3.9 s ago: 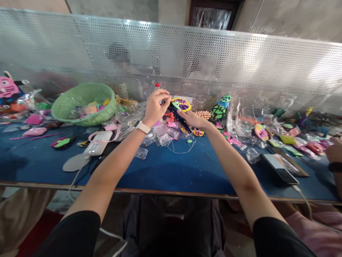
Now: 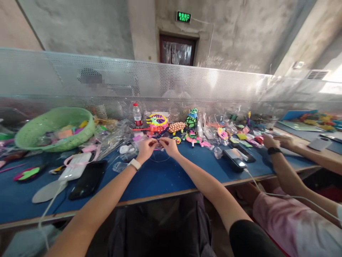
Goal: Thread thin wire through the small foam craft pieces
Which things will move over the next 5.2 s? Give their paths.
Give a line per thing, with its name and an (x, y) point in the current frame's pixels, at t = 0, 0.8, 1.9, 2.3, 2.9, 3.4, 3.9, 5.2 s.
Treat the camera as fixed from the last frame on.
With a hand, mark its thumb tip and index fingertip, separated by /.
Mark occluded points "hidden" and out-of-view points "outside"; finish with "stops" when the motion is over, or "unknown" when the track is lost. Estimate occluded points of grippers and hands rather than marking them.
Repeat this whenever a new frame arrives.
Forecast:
thin silver wire: (159, 158) (163, 161) (167, 160) (162, 154) (160, 141) stops
left hand: (161, 142)/(158, 144) (163, 146)/(162, 148) (158, 151)/(161, 148) (156, 142)/(156, 145) (152, 134)/(153, 139) (158, 137)/(160, 140) (154, 135)/(156, 137) (154, 135)/(156, 139)
right hand: (157, 141)/(159, 142) (160, 144)/(159, 144) (165, 142)/(163, 140) (163, 139)/(162, 142) (163, 138)/(166, 140) (163, 140)/(166, 141) (164, 139)/(168, 140) (166, 135)/(168, 135)

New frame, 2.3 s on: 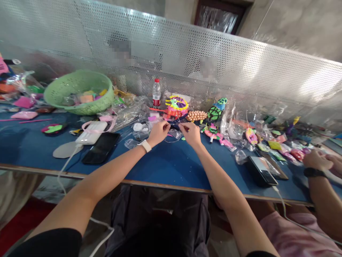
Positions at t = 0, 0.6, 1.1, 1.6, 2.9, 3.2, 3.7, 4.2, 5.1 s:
thin silver wire: (174, 140) (175, 126) (177, 123) (175, 122) (176, 123) (178, 123) (178, 122) stops
left hand: (170, 126)/(169, 129) (168, 116)/(168, 122) (174, 121)/(175, 125) (170, 117)/(171, 121) (169, 118)/(171, 122) (171, 121)/(172, 122) (171, 123)/(173, 118) (171, 118)/(172, 120) (167, 117)/(171, 120)
right hand: (179, 125)/(177, 127) (179, 124)/(181, 126) (178, 125)/(181, 127) (180, 125)/(184, 127) (183, 121)/(185, 121) (185, 120)/(184, 119) (184, 120)/(184, 120) (185, 119)/(185, 119) (186, 119)/(188, 121)

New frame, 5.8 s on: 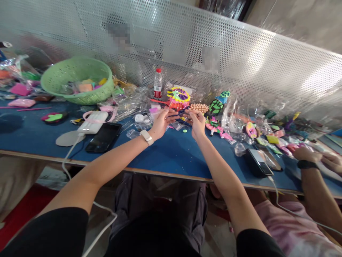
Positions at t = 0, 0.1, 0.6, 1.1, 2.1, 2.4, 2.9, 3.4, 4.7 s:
thin silver wire: (180, 111) (180, 111) (182, 112) (185, 112) (182, 110) (182, 110) (182, 107) (187, 103) (187, 87)
left hand: (169, 108)/(172, 112) (170, 109)/(173, 112) (172, 112)/(176, 109) (174, 113)/(177, 110) (173, 107)/(175, 113) (172, 109)/(174, 114) (173, 106)/(171, 104) (184, 106)/(185, 103) (189, 92)/(182, 93)
right hand: (189, 111)/(192, 113) (189, 112)/(192, 113) (190, 112)/(193, 113) (191, 112)/(193, 113) (190, 111)/(193, 112) (191, 110)/(195, 112) (190, 111)/(194, 111) (188, 106)/(189, 98) (185, 82)/(185, 71)

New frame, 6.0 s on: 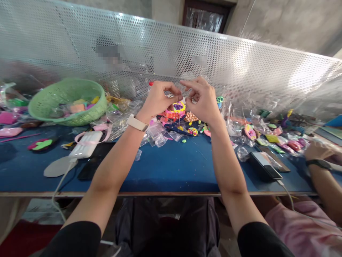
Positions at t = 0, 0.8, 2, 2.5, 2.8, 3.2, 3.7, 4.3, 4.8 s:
thin silver wire: (183, 99) (183, 95) (182, 93) (182, 91) (183, 93) stops
left hand: (189, 97)/(179, 97) (188, 96)/(179, 96) (187, 93)/(180, 94) (186, 90)/(179, 93) (185, 94)/(181, 94) (188, 93)/(180, 94) (191, 96)/(182, 93) stops
right hand: (186, 98)/(176, 85) (186, 95)/(176, 89) (185, 93)/(182, 93) (184, 94)/(180, 80) (185, 95)/(180, 86) (188, 96)/(181, 85) (186, 95)/(181, 90) (184, 95)/(181, 91) (181, 96)/(181, 87)

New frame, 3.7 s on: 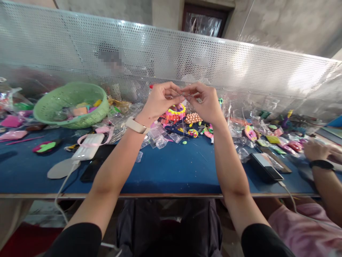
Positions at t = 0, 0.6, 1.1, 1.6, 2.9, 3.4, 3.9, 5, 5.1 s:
thin silver wire: (183, 96) (183, 97) (182, 97) (181, 98) (182, 98) (184, 100) (186, 102) (186, 97) (187, 97)
left hand: (190, 99)/(182, 96) (187, 100)/(180, 96) (188, 99)/(179, 97) (189, 100)/(178, 102) (187, 96)/(178, 100) (189, 99)/(181, 102) (192, 103)/(184, 107) (192, 99)/(183, 102) (192, 98)/(184, 102)
right hand: (186, 97)/(181, 92) (183, 97)/(181, 94) (181, 98)/(181, 89) (179, 98)/(181, 98) (183, 102)/(179, 95) (181, 103)/(184, 102) (180, 101)/(190, 105) (186, 95)/(180, 96) (186, 95)/(182, 98)

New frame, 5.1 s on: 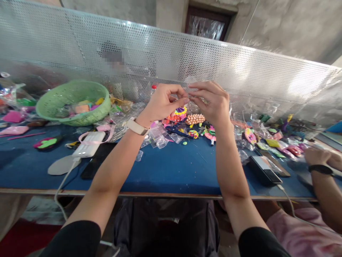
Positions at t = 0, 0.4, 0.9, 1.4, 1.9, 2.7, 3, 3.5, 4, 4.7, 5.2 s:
right hand: (188, 96)/(185, 99) (190, 97)/(189, 101) (192, 96)/(190, 83) (189, 101)/(188, 88) (189, 104)/(185, 103) (192, 96)/(190, 94) (193, 97)/(186, 94) (193, 94)/(183, 92) (191, 100)/(188, 102) (185, 101)/(184, 101) (188, 101)/(186, 101)

